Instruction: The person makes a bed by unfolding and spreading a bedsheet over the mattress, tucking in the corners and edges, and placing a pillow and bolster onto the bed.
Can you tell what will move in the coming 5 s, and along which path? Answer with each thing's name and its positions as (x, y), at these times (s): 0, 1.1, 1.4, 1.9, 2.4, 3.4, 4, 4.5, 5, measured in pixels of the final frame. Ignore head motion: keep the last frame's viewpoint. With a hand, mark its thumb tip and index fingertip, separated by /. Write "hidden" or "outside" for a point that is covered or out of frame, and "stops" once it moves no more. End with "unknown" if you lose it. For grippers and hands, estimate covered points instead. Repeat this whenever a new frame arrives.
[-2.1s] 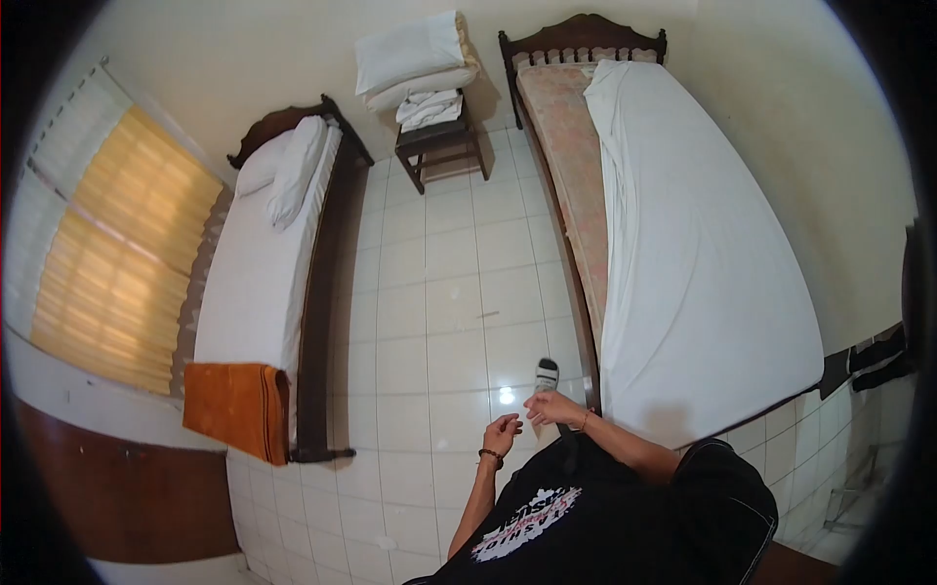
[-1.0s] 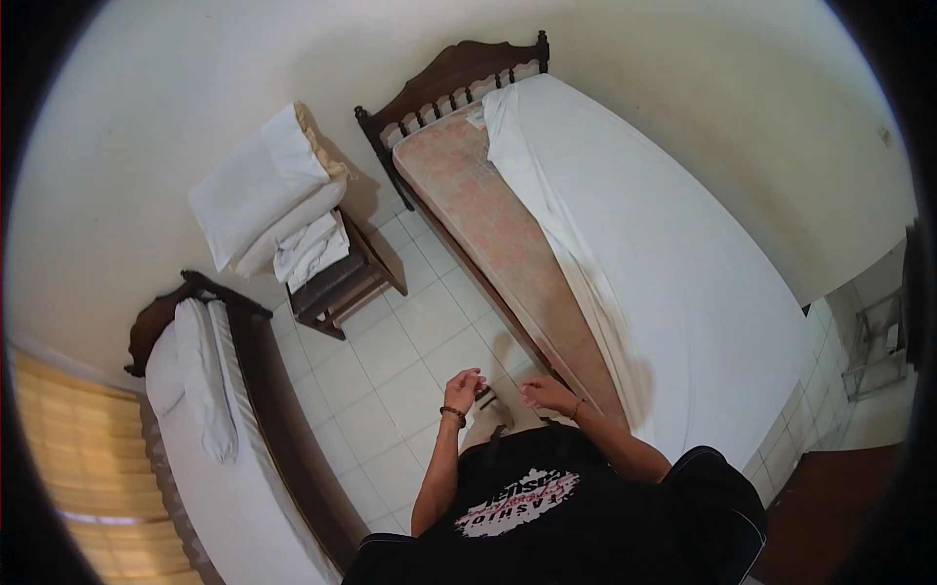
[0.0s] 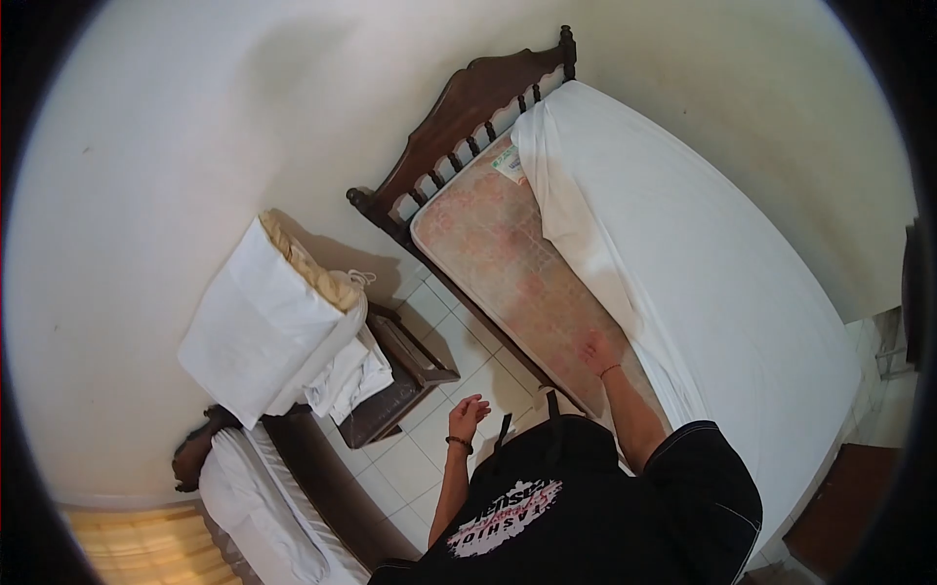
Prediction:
white fitted bedsheet: (703, 285) (633, 195) (634, 187) (616, 177) (625, 182) (591, 209) (553, 196) stops
left hand: (476, 401)/(481, 398) (526, 208)/(532, 217) (541, 185)/(551, 188) (487, 164)/(499, 161) (506, 146)/(521, 149) (447, 229)/(450, 238) (419, 226)/(419, 236) (407, 227)/(407, 236) (405, 232)/(404, 240)
right hand: (591, 332)/(587, 331) (567, 263)/(567, 259) (567, 262)/(565, 259) (560, 269)/(558, 267) (548, 268)/(545, 267) (477, 254)/(472, 261) (445, 261)/(445, 263) (436, 187)/(446, 191) (420, 197)/(420, 200)

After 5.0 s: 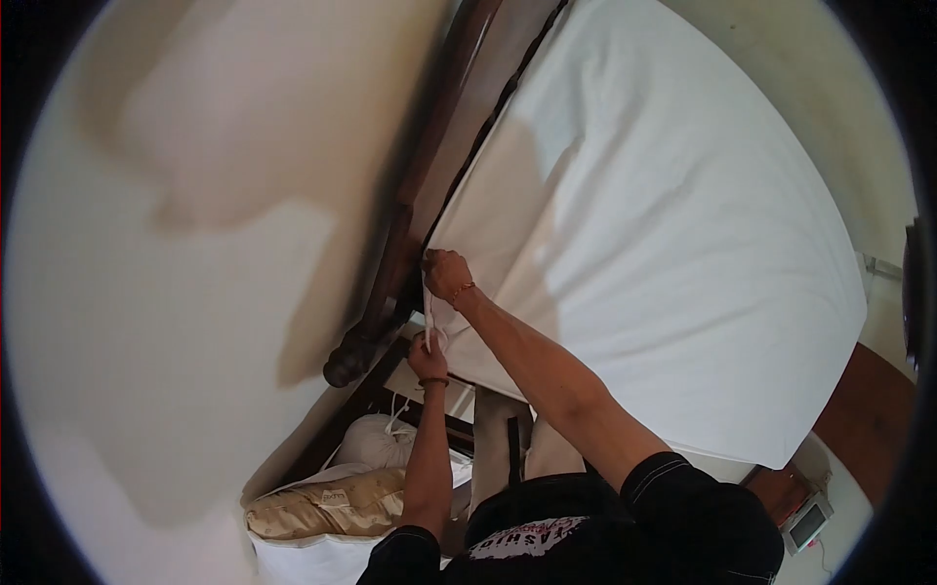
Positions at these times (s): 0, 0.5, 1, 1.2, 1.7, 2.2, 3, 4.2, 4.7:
white fitted bedsheet: (659, 234) (639, 236) (622, 251) (613, 256) (613, 245) (601, 252) (631, 255) (655, 266) (639, 278)
left hand: (427, 331)/(427, 335) (424, 308)/(421, 320) (420, 310)/(431, 301) (419, 307)/(435, 294) (426, 298)/(439, 284) (424, 315)/(425, 310) (422, 312)/(420, 319) (420, 285)/(414, 291) (481, 335)/(479, 330)
right hand: (427, 267)/(428, 268) (489, 372)/(491, 353) (496, 361)/(500, 351) (493, 348)/(493, 341) (462, 290)/(446, 279) (436, 274)/(429, 268) (507, 396)/(499, 375) (495, 308)/(491, 282) (549, 395)/(554, 376)

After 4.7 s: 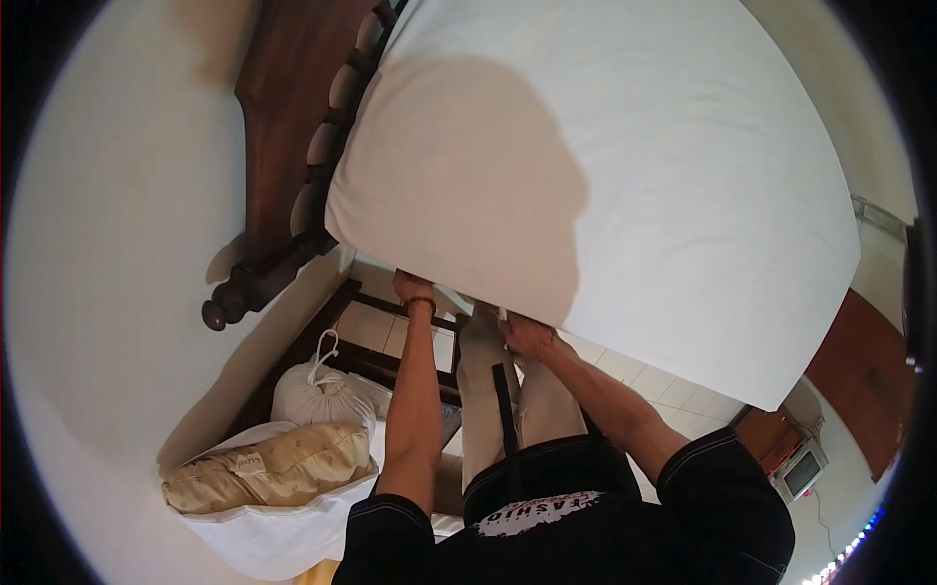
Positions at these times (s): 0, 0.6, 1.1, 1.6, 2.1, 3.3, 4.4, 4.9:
white fitted bedsheet: (600, 175) (601, 215) (661, 213) (685, 237) (717, 255) (721, 281) (743, 294) (730, 302)
left hand: (414, 258)/(412, 253) (424, 267)/(413, 270) (522, 301)/(517, 301) (502, 295)/(500, 291) (597, 349)/(593, 334) (625, 378)/(622, 366) (658, 357)/(645, 357) (658, 352)/(645, 340)
right hand: (502, 325)/(507, 302) (501, 316)/(504, 301) (640, 346)/(638, 341) (616, 352)/(623, 351) (654, 373)/(662, 360) (672, 393)/(676, 386) (696, 378)/(695, 379) (695, 376)/(701, 364)

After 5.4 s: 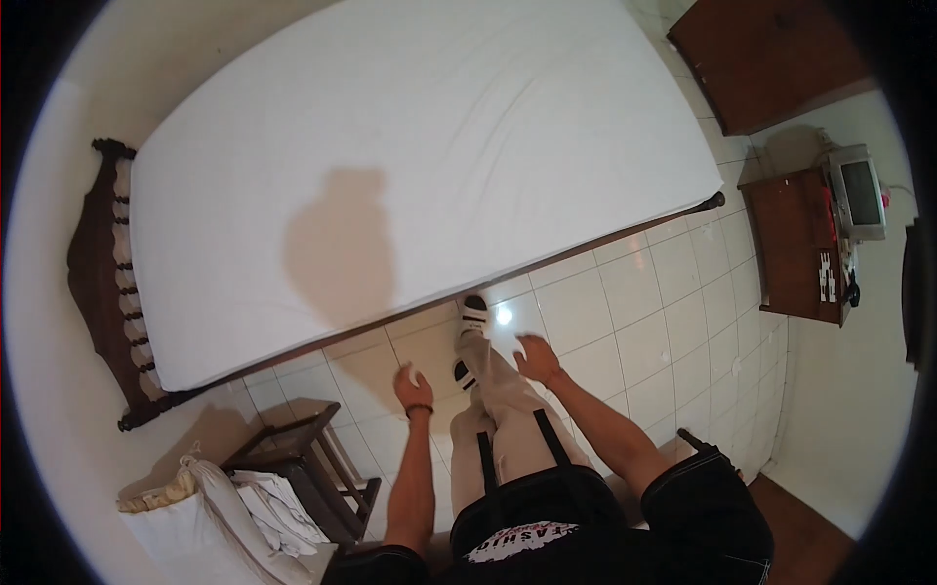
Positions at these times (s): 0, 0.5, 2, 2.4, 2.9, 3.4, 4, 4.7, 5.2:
white fitted bedsheet: (410, 168) (410, 168) (470, 156) (465, 127) (465, 127) (465, 127) (560, 148) (564, 120) (559, 125)
left hand: (418, 373)/(409, 362) (520, 326)/(516, 315) (548, 253)/(533, 252) (611, 329)/(599, 322) (679, 325)/(671, 332) (718, 223)/(713, 223) (703, 213)/(693, 205) (713, 196)/(704, 197) (699, 207)/(697, 210)
right hand: (516, 352)/(518, 335) (612, 285)/(607, 283) (624, 226)/(619, 222) (685, 284)/(677, 274) (749, 285)/(742, 280) (771, 250)/(766, 246) (720, 188)/(710, 180) (694, 136)/(691, 143) (701, 142)/(700, 144)

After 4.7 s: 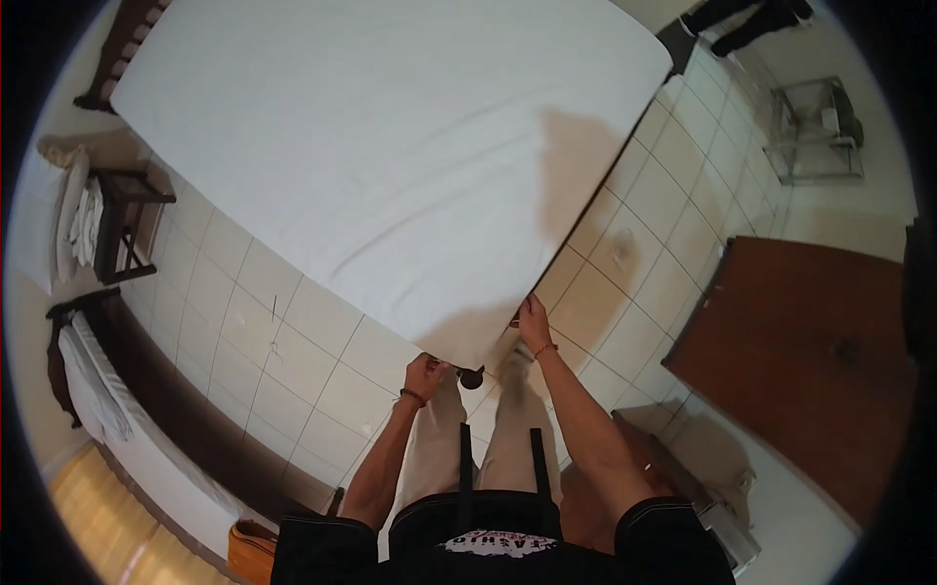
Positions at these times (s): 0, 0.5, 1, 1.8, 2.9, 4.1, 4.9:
white fitted bedsheet: (410, 146) (410, 151) (413, 142) (417, 110) (359, 86) stops
left hand: (446, 365)/(440, 354) (441, 359)/(439, 359) (427, 360)/(422, 361) (557, 244)/(539, 246) (665, 105)/(644, 109) (728, 253)/(712, 254) (664, 381)/(653, 377)
right hand: (523, 298)/(514, 301) (523, 313)/(523, 315) (562, 296)/(552, 278) (619, 167)/(610, 149) (658, 63)/(656, 59) (722, 212)/(712, 211) (657, 370)/(646, 367)

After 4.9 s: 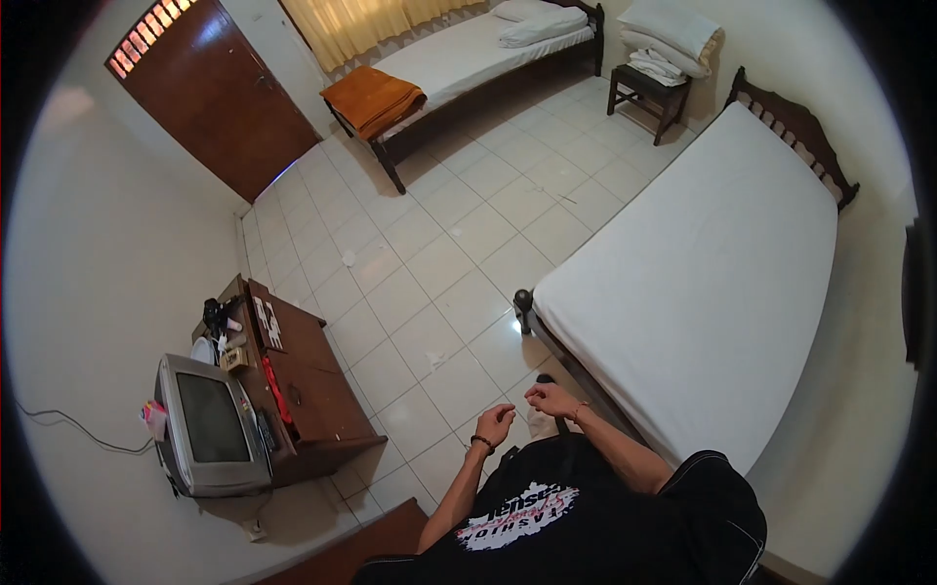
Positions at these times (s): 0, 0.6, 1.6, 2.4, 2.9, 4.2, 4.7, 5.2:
left hand: (510, 410)/(513, 406) (499, 307)/(501, 302) (465, 196)/(470, 196) (587, 123)/(590, 127) (618, 85)/(620, 89) (672, 50)/(672, 53) (669, 18)/(668, 19) (682, 2)/outside
right hand: (529, 399)/(527, 397) (524, 296)/(522, 298) (472, 183)/(476, 186) (600, 123)/(600, 128) (621, 87)/(622, 91) (696, 63)/(696, 66) (688, 44)/(687, 48) (671, 32)/(670, 35)

